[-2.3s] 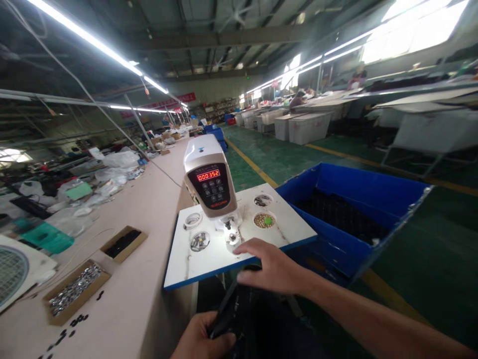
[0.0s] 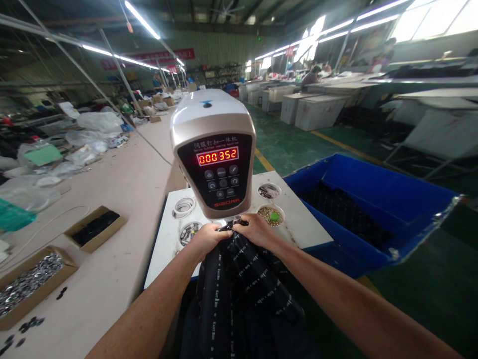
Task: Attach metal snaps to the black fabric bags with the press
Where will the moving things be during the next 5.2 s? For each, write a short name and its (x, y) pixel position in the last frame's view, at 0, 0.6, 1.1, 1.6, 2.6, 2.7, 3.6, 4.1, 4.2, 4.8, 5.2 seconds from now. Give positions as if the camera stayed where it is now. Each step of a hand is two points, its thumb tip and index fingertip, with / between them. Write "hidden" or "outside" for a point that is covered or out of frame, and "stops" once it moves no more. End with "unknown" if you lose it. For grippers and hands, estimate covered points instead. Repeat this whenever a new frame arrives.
black printed fabric bag: (239, 284) (239, 282) (240, 284) (240, 282) (240, 283) (239, 283) (241, 284) (240, 285) (241, 285) (243, 285) (253, 286)
left hand: (234, 234)/(231, 237) (233, 234)/(231, 235) (234, 235)/(230, 235) (232, 235)/(231, 236) (230, 233)/(225, 234) (229, 231)/(224, 233) (229, 234)/(225, 233) (227, 234)/(224, 232) (227, 234)/(224, 232) (227, 235)/(224, 232) (228, 241)/(227, 240)

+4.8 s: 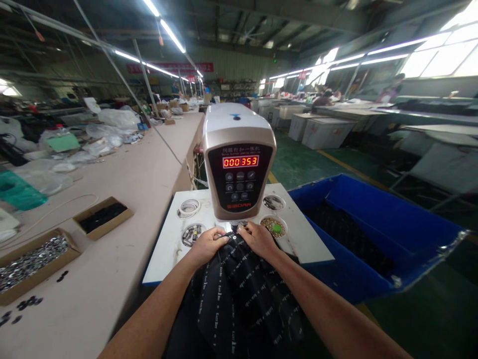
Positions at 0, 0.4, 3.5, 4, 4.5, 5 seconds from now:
black printed fabric bag: (240, 291) (251, 293) hidden hidden hidden hidden

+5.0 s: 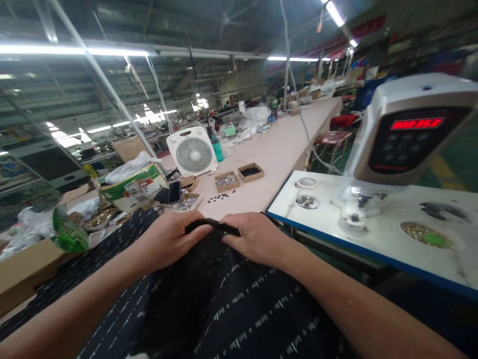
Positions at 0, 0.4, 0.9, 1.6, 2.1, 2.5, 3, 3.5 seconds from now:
black printed fabric bag: (224, 294) (271, 294) (275, 291) (270, 275) (284, 310) (290, 309) (283, 305) (282, 307)
left hand: (211, 233)/(202, 234) (235, 243)/(234, 246) (247, 257)/(252, 260) (243, 284)/(253, 284) (261, 298)/(267, 306) (272, 291)/(269, 298) (279, 307)/(276, 303) (276, 312)/(279, 310)
right hand: (223, 237)/(220, 233) (263, 255)/(261, 237) (292, 267)/(284, 267) (295, 297)/(294, 297) (287, 293)/(294, 307) (289, 298)/(292, 294) (290, 295)/(290, 300) (283, 294)/(287, 301)

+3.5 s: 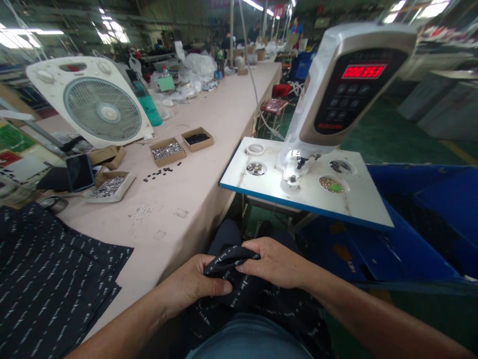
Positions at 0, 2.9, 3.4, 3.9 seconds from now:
black printed fabric bag: (239, 284) hidden hidden (253, 262)
right hand: (239, 267)/(243, 271) (184, 167)/(184, 168) (183, 169)/(183, 169) (216, 214)/(216, 216)

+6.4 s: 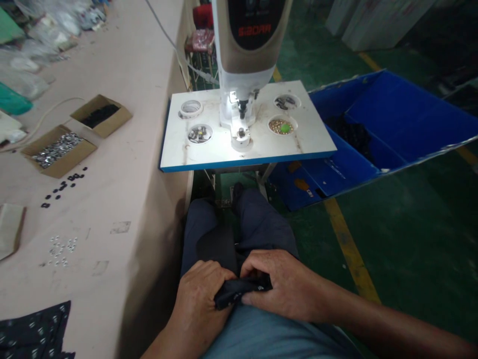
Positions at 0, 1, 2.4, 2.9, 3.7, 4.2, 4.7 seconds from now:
black printed fabric bag: (238, 287) (242, 278) hidden hidden (239, 271) (249, 290) (247, 292)
small black metal snap: hidden hidden (88, 166) (87, 169) hidden hidden (247, 285)
right hand: (250, 299)/(244, 286) (254, 287)/(251, 283) (90, 163)/(95, 166) (89, 163)/(90, 165) (247, 253)/(245, 244) (254, 279)/(243, 263) (255, 287)/(241, 273)

